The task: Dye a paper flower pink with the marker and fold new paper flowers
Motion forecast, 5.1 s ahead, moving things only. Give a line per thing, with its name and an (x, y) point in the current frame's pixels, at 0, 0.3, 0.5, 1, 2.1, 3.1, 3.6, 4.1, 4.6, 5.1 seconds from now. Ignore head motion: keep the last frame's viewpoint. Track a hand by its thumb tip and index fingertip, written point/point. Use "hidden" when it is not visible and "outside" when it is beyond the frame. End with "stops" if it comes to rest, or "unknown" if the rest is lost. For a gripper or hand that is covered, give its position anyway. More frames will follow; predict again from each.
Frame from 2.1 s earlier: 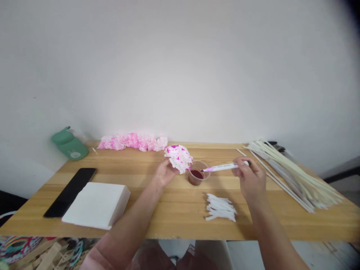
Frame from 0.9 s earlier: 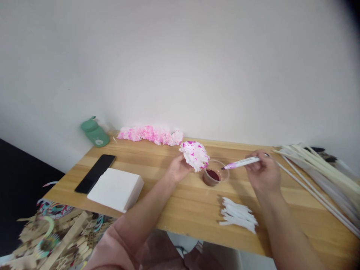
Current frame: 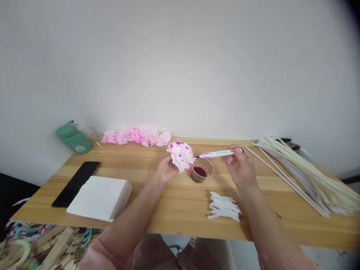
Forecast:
white marker with pink tip: (219, 154) (219, 153) (219, 154) (217, 154) (222, 152) (219, 149) (217, 149) (241, 151) (231, 161) (222, 160)
left hand: (176, 152)/(180, 148) (178, 154)/(177, 151) (177, 154)/(178, 151) (178, 154)/(179, 149) (183, 157)/(183, 151) (185, 157)/(185, 152) (184, 157)/(185, 152) (180, 155)/(180, 151) (176, 155)/(182, 151) (177, 156)/(182, 152)
right hand: (235, 149)/(232, 150) (237, 150)/(233, 150) (235, 151)/(232, 150) (233, 151)/(230, 150) (243, 148)/(238, 148) (238, 145)/(234, 145) (235, 145)/(232, 144) (268, 148)/(262, 149) (252, 159)/(246, 159) (244, 158)/(239, 158)

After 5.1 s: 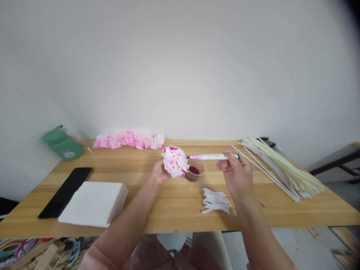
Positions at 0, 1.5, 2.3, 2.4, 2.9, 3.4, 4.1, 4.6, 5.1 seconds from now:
left hand: (171, 157)/(176, 153) (167, 157)/(172, 149) (166, 157)/(172, 149) (166, 158)/(172, 150) (167, 159)/(175, 154) (169, 162)/(178, 159) (173, 163)/(176, 162) (175, 163)/(181, 158) (171, 156)/(175, 154)

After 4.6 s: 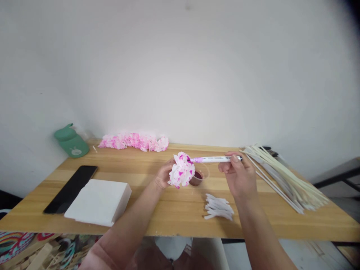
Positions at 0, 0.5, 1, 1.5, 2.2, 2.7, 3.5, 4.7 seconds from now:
pink-spotted white paper flower: (182, 170) (181, 166) (176, 155) (177, 155) (180, 157) (180, 156) (181, 162) (183, 166)
white marker with pink tip: (215, 159) (220, 159) (209, 153) (208, 151) (207, 153) (209, 152) (210, 154) (211, 154)
left hand: (180, 166)/(186, 162) (176, 160)/(180, 158) (171, 153)/(173, 148) (176, 153)/(173, 149) (178, 154)/(175, 150) (178, 154)/(176, 150) (179, 159)/(179, 158) (181, 163)/(183, 162)
right hand: (231, 155)/(227, 156) (238, 156)/(234, 155) (224, 148)/(221, 148) (222, 149)/(219, 149) (220, 150)/(217, 150) (222, 149)/(219, 150) (225, 151)/(221, 151) (225, 151)/(222, 151)

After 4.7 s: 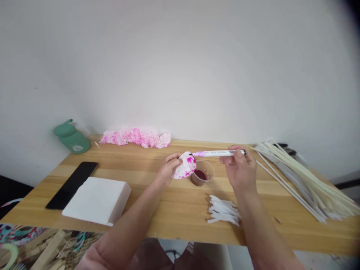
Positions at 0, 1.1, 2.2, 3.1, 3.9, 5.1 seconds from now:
pink-spotted white paper flower: (185, 166) (185, 166) (185, 167) (186, 167) (178, 157) (182, 156)
white marker with pink tip: (217, 153) (218, 154) (219, 154) (223, 155) (233, 157) (216, 161)
left hand: (183, 163)/(184, 160) (184, 164)/(185, 161) (183, 164)/(185, 161) (184, 164)/(186, 162) (173, 152)/(176, 151) (177, 154)/(177, 148)
right hand: (234, 150)/(230, 150) (234, 150)/(231, 150) (233, 151)/(233, 149) (238, 153)/(237, 151) (252, 157)/(252, 155) (229, 160)/(230, 159)

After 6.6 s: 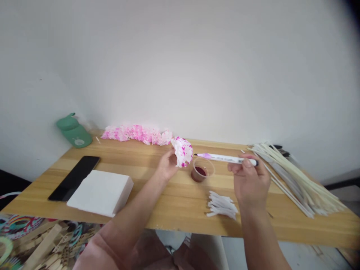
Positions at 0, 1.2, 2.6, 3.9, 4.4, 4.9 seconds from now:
pink-spotted white paper flower: (182, 151) (182, 149) (182, 153) (185, 158) stops
white marker with pink tip: (224, 158) (209, 168) (220, 168) (229, 163) stops
left hand: (178, 149)/(181, 145) (177, 148)/(176, 145) (176, 149)/(182, 145) (181, 153)/(186, 150) stops
right hand: (244, 159)/(243, 158) (219, 171)/(222, 168) (235, 171)/(235, 169) (248, 167)/(247, 166) (246, 163)/(244, 162) (250, 163)/(248, 161)

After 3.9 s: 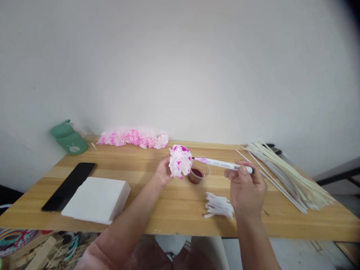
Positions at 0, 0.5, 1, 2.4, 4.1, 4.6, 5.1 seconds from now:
white marker with pink tip: (222, 164) (220, 162) (222, 161) (215, 155) (230, 157) (207, 170) (205, 172)
left hand: (176, 155)/(181, 152) (177, 156)/(184, 154) (177, 156)/(182, 154) (179, 159)/(184, 152) (174, 153)/(178, 148) (170, 152)/(174, 147) unknown
right hand: (239, 166)/(238, 165) (237, 163)/(236, 162) (240, 162)/(238, 161) (230, 154)/(229, 153) (247, 157)/(244, 156) (211, 169)/(212, 167) (210, 174)/(210, 163)

